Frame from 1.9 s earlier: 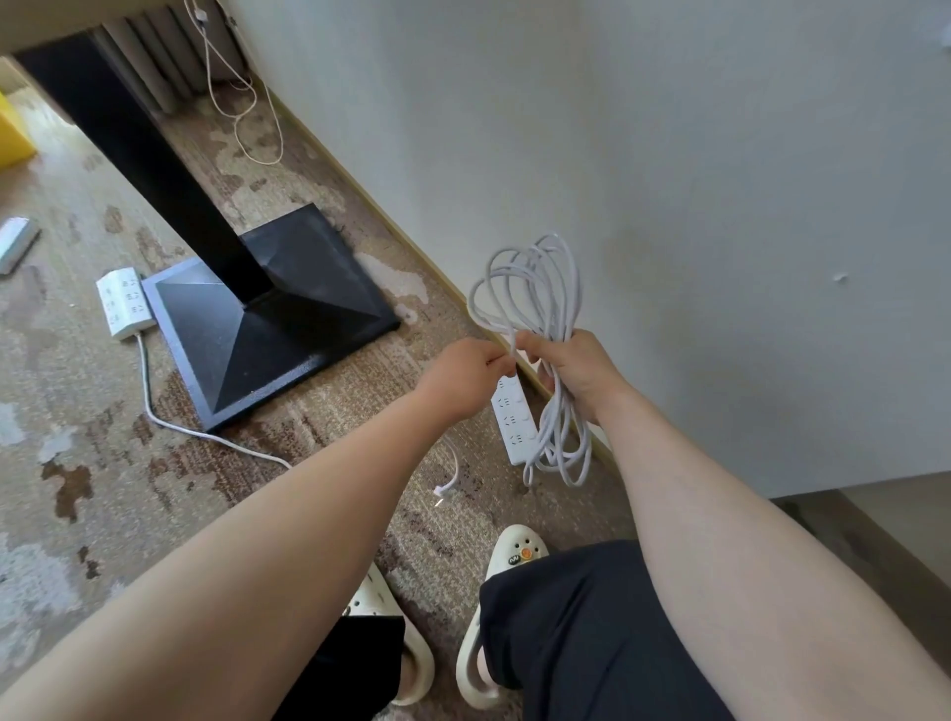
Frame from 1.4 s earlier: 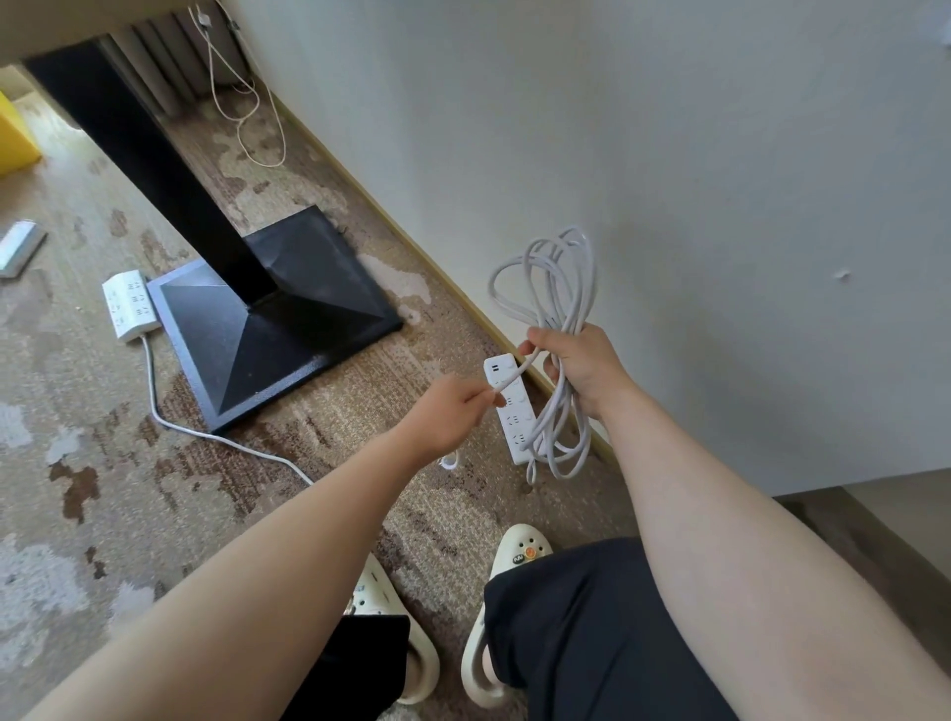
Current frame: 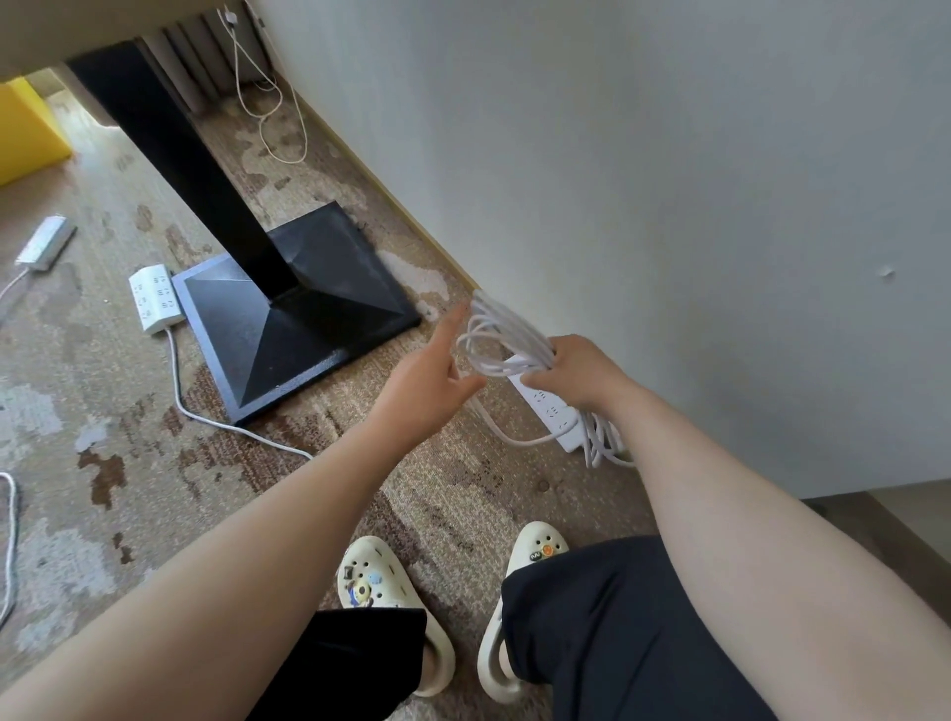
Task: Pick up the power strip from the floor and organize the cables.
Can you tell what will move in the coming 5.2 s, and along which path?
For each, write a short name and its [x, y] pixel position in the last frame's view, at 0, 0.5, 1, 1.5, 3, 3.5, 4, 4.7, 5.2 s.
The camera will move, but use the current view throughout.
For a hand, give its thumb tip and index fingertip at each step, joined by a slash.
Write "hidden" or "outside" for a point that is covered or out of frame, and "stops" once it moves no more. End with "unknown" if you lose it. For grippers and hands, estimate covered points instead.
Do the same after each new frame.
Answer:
white power strip with coiled cable: [547, 404] [554, 416] [550, 410] [539, 411] [548, 401] [516, 397] [537, 405] stops
left hand: [483, 377]/[468, 299] [487, 357]/[476, 364] [481, 368]/[468, 382] [479, 402]/[462, 415] [522, 318]/[501, 331] [470, 350]/[484, 352] [527, 384]/[525, 401] [509, 349]/[500, 271] [512, 345]/[502, 328]
right hand: [522, 380]/[534, 379] [534, 400]/[537, 392] [539, 393]/[540, 383] [540, 383]/[541, 379] [547, 375]/[526, 370] [541, 354]/[531, 336] [565, 342]/[553, 331] [555, 361]/[538, 353] [567, 373]/[543, 342]

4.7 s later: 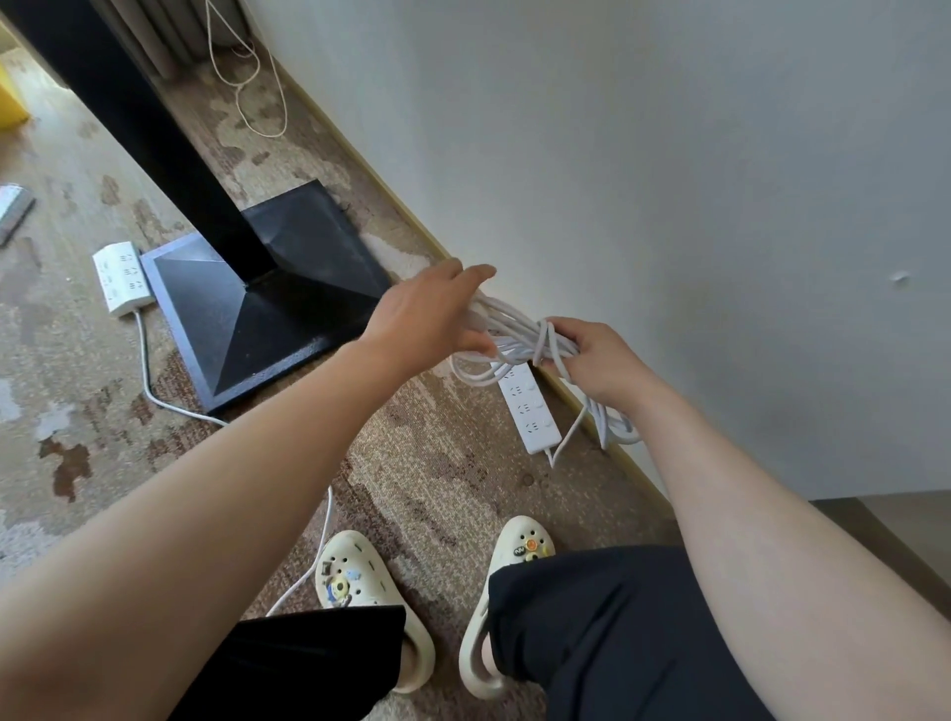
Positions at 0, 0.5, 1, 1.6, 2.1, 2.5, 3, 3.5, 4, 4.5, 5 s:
left hand: [497, 346]/[489, 262] [500, 342]/[490, 323] [506, 338]/[486, 316] [506, 309]/[508, 337] [511, 391]/[514, 326] [498, 371]/[498, 301] [511, 346]/[524, 308] [503, 347]/[501, 345] [479, 342]/[478, 340] [485, 309]/[498, 335] [504, 347]/[501, 349]
right hand: [545, 359]/[527, 350] [557, 372]/[533, 338] [543, 320]/[529, 336] [516, 355]/[537, 349] [533, 355]/[556, 362] [545, 352]/[549, 375] [537, 346]/[543, 369] [534, 357]/[551, 366] [518, 363]/[536, 364] [540, 355]/[558, 358] [539, 380]/[556, 377]

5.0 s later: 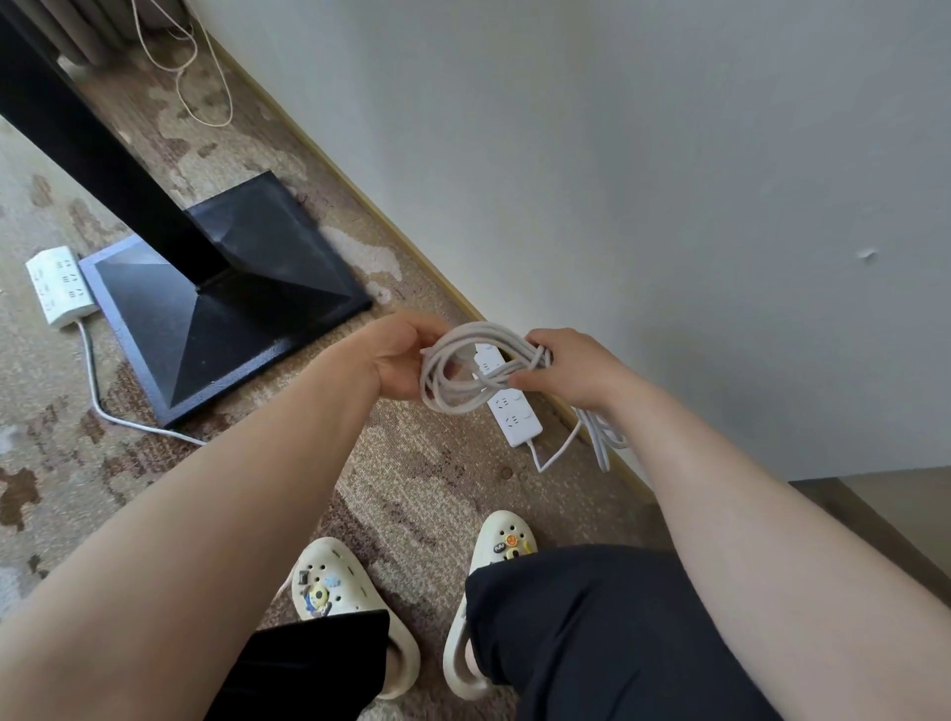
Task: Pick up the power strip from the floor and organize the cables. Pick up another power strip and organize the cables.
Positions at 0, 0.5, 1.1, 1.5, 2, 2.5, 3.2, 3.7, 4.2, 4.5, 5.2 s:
white power strip with coiled cable: [507, 398] [514, 406] [500, 389] [509, 386] [502, 369] [518, 376] [515, 367] [515, 367] [515, 367] [515, 367] hidden
left hand: [465, 344]/[462, 347] [493, 342]/[505, 329] [473, 395]/[478, 392] [494, 381]/[516, 389] [447, 375]/[461, 388] [439, 387]/[440, 379] [326, 477]/[340, 469] [126, 544]/[145, 550] outside unknown
right hand: [504, 377]/[522, 372] [539, 425]/[549, 429] [533, 404]/[547, 411] [536, 401]/[548, 401] [488, 387]/[505, 384] [482, 406]/[485, 375] [403, 422]/[400, 392] [210, 497]/[225, 497] outside outside unknown

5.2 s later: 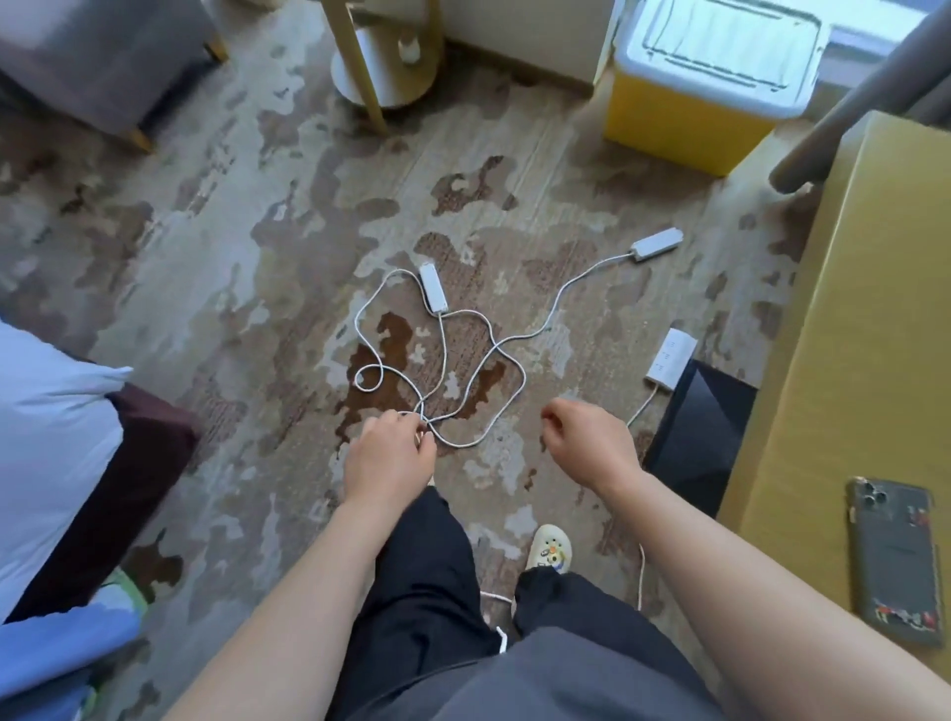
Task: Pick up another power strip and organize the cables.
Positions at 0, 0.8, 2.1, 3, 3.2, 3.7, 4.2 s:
white power strip with blue sockets: [655, 244] [655, 244] [660, 242] [741, 121] [776, 71] outside hidden
left hand: [422, 430]/[420, 430] [479, 142]/[474, 152] [651, 225]/[675, 235] [777, 105]/[780, 115] [830, 41]/[815, 64] outside [472, 64]/[397, 73]
right hand: [549, 417]/[545, 423] [616, 149]/[610, 154] [639, 241]/[657, 263] [723, 104]/[734, 133] [749, 49]/[763, 88] outside/[742, 14] unknown

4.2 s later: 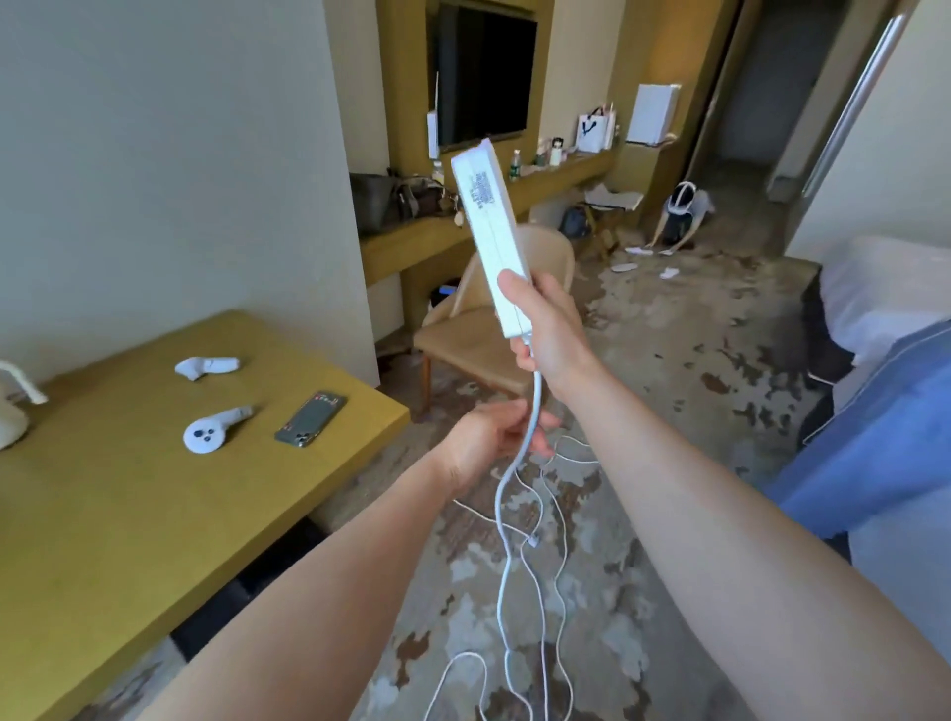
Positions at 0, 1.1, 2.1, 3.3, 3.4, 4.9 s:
white power strip with blue sockets: [493, 238] [586, 212] [475, 82] [325, 252] [324, 269] [334, 412]
left hand: [520, 407]/[551, 427] [511, 268]/[510, 281] [426, 101]/[425, 118] [344, 301]/[352, 314] [339, 313]/[346, 323] [364, 428]/[367, 428]
right hand: [498, 278]/[497, 283] [571, 234]/[571, 243] [479, 95]/[476, 98] [329, 256]/[328, 263] [328, 273]/[329, 277] [344, 416]/[329, 414]

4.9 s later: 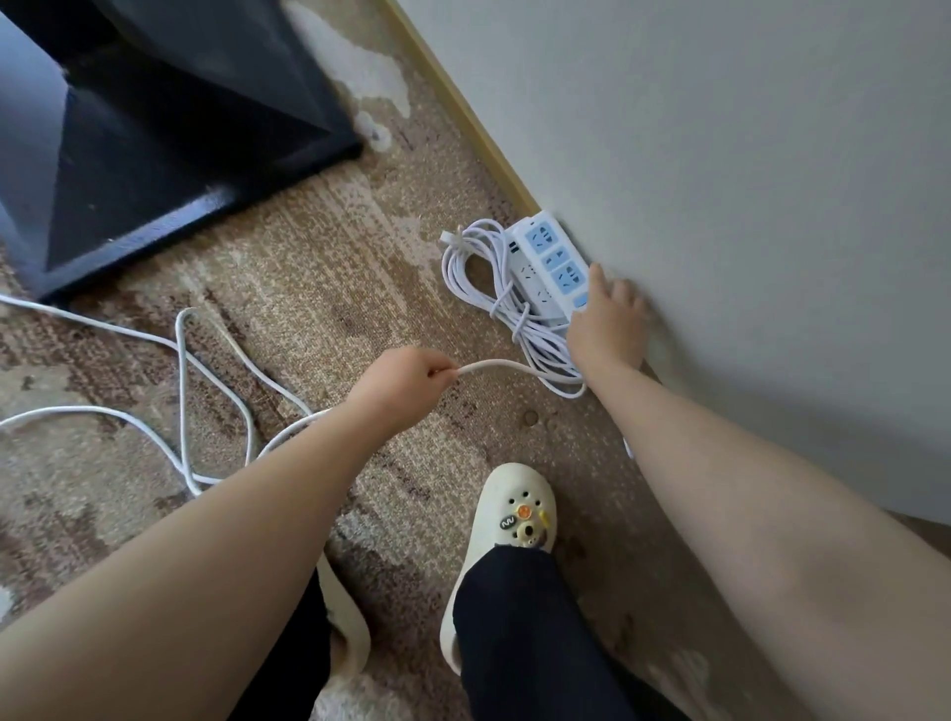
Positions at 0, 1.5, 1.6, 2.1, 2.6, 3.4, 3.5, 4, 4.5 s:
left hand: [452, 369]/[459, 380] [346, 303]/[360, 335] [366, 285]/[381, 316] [276, 318]/[291, 358] [460, 338]/[475, 376] [431, 424]/[446, 441] [391, 434]/[405, 450] [449, 410]/[453, 423] [481, 360]/[478, 392]
right hand: [581, 315]/[599, 269] [500, 297]/[506, 312] [490, 287]/[501, 313] [623, 204]/[597, 233] [576, 260]/[555, 289] [632, 239]/[616, 266] [657, 247]/[641, 275] [606, 256]/[621, 295] [570, 282]/[575, 311]

